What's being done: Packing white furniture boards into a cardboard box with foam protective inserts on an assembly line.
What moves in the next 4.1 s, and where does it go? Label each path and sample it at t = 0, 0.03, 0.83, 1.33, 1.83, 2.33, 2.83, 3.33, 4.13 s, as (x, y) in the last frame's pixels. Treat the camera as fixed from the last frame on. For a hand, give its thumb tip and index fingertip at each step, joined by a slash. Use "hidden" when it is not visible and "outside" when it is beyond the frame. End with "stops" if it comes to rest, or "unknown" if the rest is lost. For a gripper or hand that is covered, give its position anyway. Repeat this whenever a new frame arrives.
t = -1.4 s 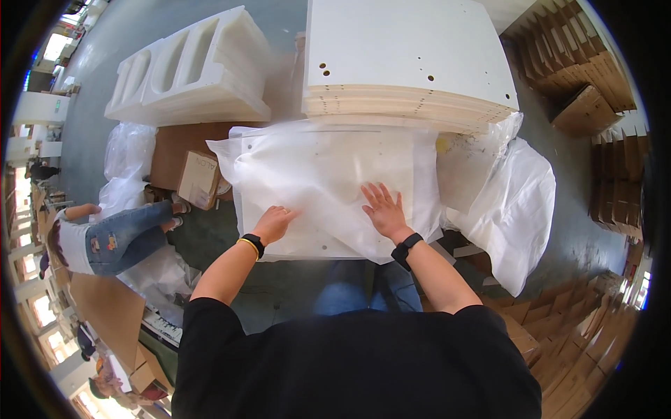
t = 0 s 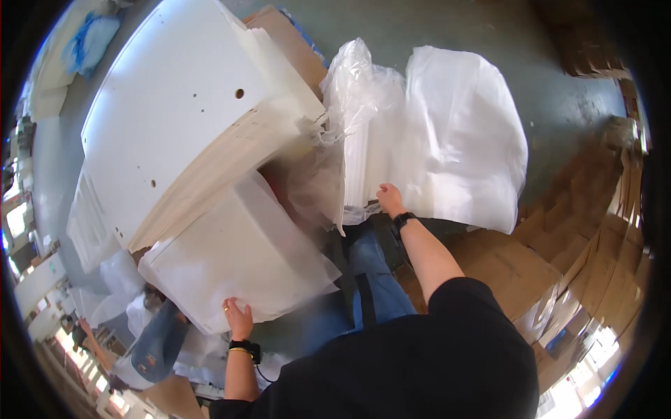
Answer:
narrow white board strip: hidden hidden (349, 177) (363, 155) (363, 265) (203, 277) (217, 273) (235, 249) (230, 255)
left hand: (248, 307)/(235, 298) (248, 307)/(235, 299) (242, 314)/(231, 306) (243, 311)/(235, 302) (245, 308)/(233, 299) (244, 302)/(228, 294) (241, 302)/(226, 296) (211, 303)/(204, 305) (201, 296)/(208, 295)
right hand: (378, 190)/(378, 186) (380, 189)/(381, 185) (343, 198)/(350, 199) (349, 187)/(363, 185) (390, 273)/(369, 267) (304, 289)/(274, 276) (292, 257)/(265, 239) (325, 228)/(326, 209) (300, 237)/(307, 229)

